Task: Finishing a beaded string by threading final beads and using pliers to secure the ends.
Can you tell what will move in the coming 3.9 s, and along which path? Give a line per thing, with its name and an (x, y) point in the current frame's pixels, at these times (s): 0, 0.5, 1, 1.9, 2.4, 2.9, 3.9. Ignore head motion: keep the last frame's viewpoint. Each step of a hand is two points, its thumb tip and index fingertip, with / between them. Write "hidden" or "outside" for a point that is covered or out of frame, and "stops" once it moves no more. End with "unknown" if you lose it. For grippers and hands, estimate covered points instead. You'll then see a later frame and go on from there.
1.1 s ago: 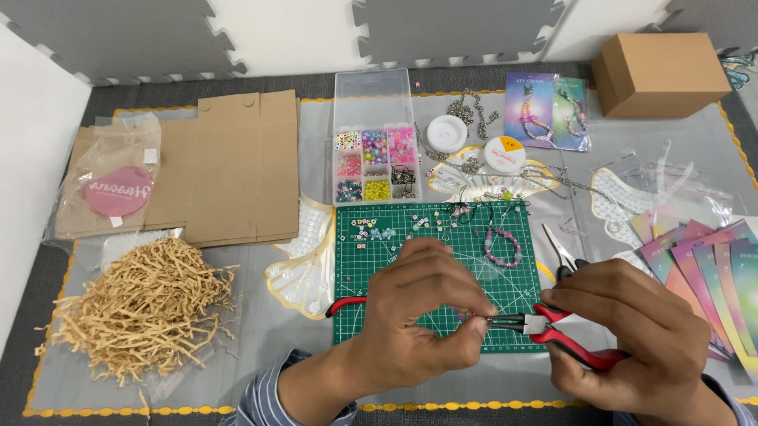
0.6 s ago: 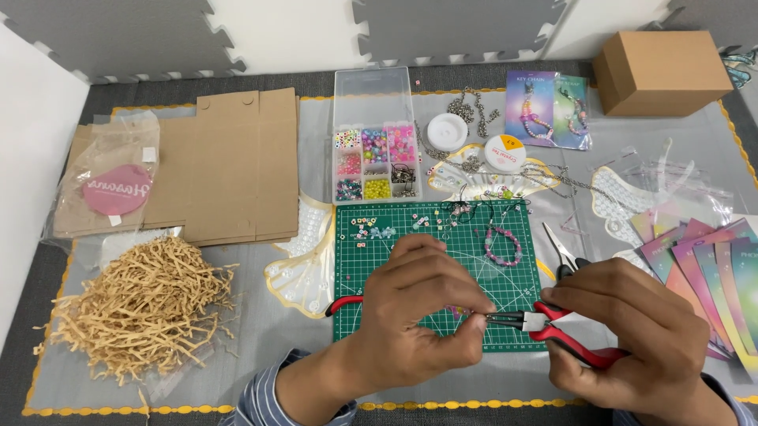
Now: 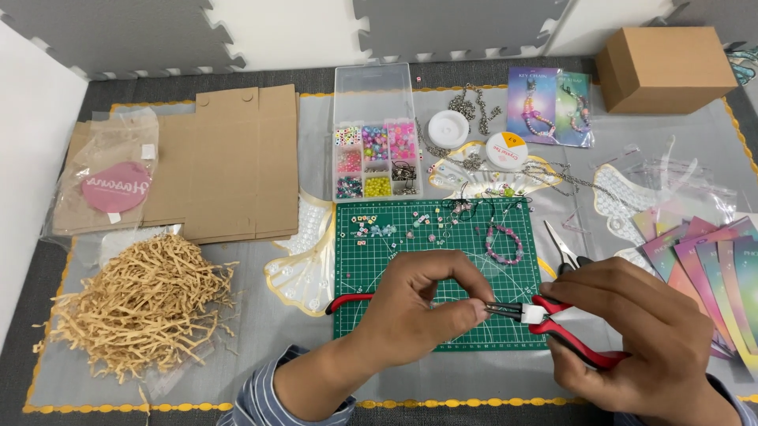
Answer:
red-handled round-nose pliers: (548, 319) (547, 319) (546, 321) (544, 321) (538, 308) (537, 306) (546, 302)
left hand: (486, 305)/(489, 300) (482, 305)/(486, 301) (480, 307)/(485, 303) (479, 308)/(483, 303) (478, 296)/(481, 289) (476, 292)/(481, 286) (484, 289)/(489, 279)
right hand: (551, 327)/(547, 293) (550, 329)/(551, 295) (550, 332)/(545, 295) (544, 332)/(538, 296) (543, 321)/(533, 287) (540, 321)/(529, 285) (546, 316)/(545, 283)

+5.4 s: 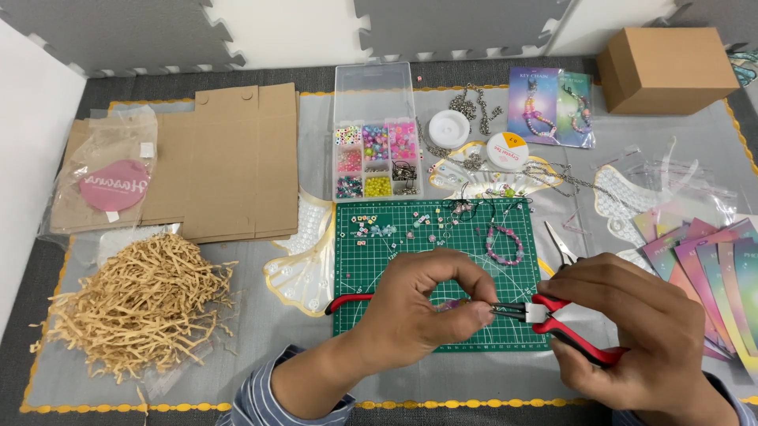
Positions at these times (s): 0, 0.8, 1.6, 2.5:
red-handled round-nose pliers: (551, 318) (549, 315) (537, 313) (531, 305)
short colorful beaded string: (451, 305) (456, 298) (446, 289) (443, 291)
left hand: (493, 310)/(491, 302) (491, 304)/(488, 299) (483, 295)/(478, 289) (478, 288)/(471, 284)
right hand: (551, 330)/(545, 293) (549, 325)/(543, 290) (537, 333)/(534, 289) (530, 322)/(526, 285)

